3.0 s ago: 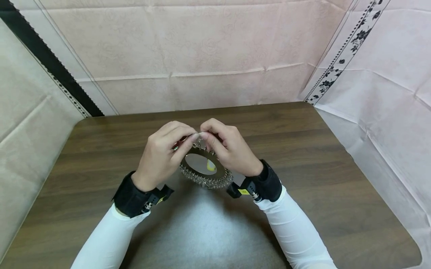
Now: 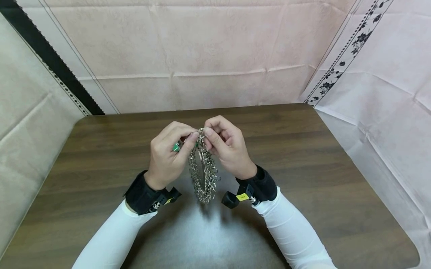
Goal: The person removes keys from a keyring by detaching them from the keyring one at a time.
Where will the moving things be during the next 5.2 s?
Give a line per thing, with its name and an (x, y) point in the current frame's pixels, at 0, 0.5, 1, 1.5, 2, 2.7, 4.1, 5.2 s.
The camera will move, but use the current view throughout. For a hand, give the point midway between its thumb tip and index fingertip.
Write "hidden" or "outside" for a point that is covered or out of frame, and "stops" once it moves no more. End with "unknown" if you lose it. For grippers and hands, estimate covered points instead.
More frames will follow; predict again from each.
left hand: (195, 134) (196, 134) (194, 134) (198, 141) (196, 137) (193, 134) (186, 140) (173, 158)
right hand: (204, 133) (204, 131) (202, 132) (203, 140) (203, 138) (201, 135) (207, 137) (211, 147)

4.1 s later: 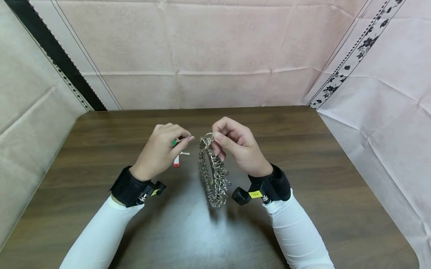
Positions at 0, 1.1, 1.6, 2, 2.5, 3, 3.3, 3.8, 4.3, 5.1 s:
round metal key organizer with many small rings: (213, 173) (212, 174) (214, 169) (210, 175) (212, 171) (214, 172) (212, 168) (215, 165) stops
key with yellow tag: hidden (224, 175) (225, 165) (217, 163) (211, 157) (207, 153) (204, 150) (193, 142) (192, 155) (188, 149)
left hand: (191, 140) (175, 157) (177, 157) (194, 150) (205, 153) (207, 155) (199, 145) (196, 135) (202, 144) (193, 138)
right hand: (213, 137) (216, 147) (219, 144) (219, 142) (221, 137) (221, 135) (223, 132) (226, 126) (225, 127) (218, 134)

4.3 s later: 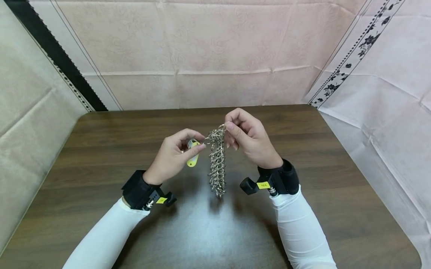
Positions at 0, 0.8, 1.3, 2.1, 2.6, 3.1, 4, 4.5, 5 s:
round metal key organizer with many small rings: (217, 164) (216, 165) (194, 154) (204, 157) (212, 166) (214, 159) (213, 163) (214, 163) (217, 164)
key with yellow tag: (193, 155) (188, 149) (185, 137) (194, 142) (199, 147) (198, 142) (193, 139) stops
left hand: (202, 144) (193, 138) (189, 125) (198, 130) (206, 136) (207, 132) (207, 137) stops
right hand: (225, 127) (218, 134) (217, 137) (210, 143) (212, 139) (215, 132) (213, 138) stops

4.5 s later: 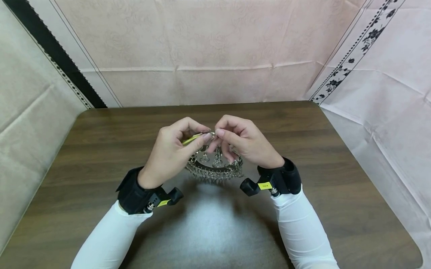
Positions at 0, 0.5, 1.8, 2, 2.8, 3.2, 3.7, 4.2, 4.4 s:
round metal key organizer with many small rings: (214, 161) (217, 162) (215, 164) (216, 170) (209, 179) (210, 172) (213, 171) (215, 169) (212, 167)
key with yellow tag: (193, 139) (193, 138) (194, 138) (195, 140) (194, 141) (196, 149) (192, 140) stops
left hand: (208, 135) (207, 135) (206, 134) (207, 134) (212, 139) (211, 145) (208, 140) stops

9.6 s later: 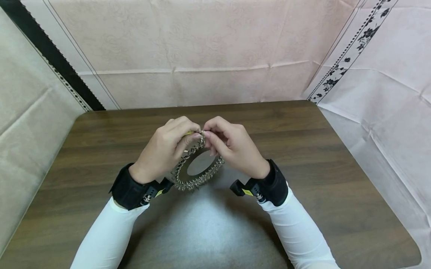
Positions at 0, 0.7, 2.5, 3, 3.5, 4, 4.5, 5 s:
right hand: (203, 136) (203, 137) (206, 135) (206, 136) (208, 131) stops

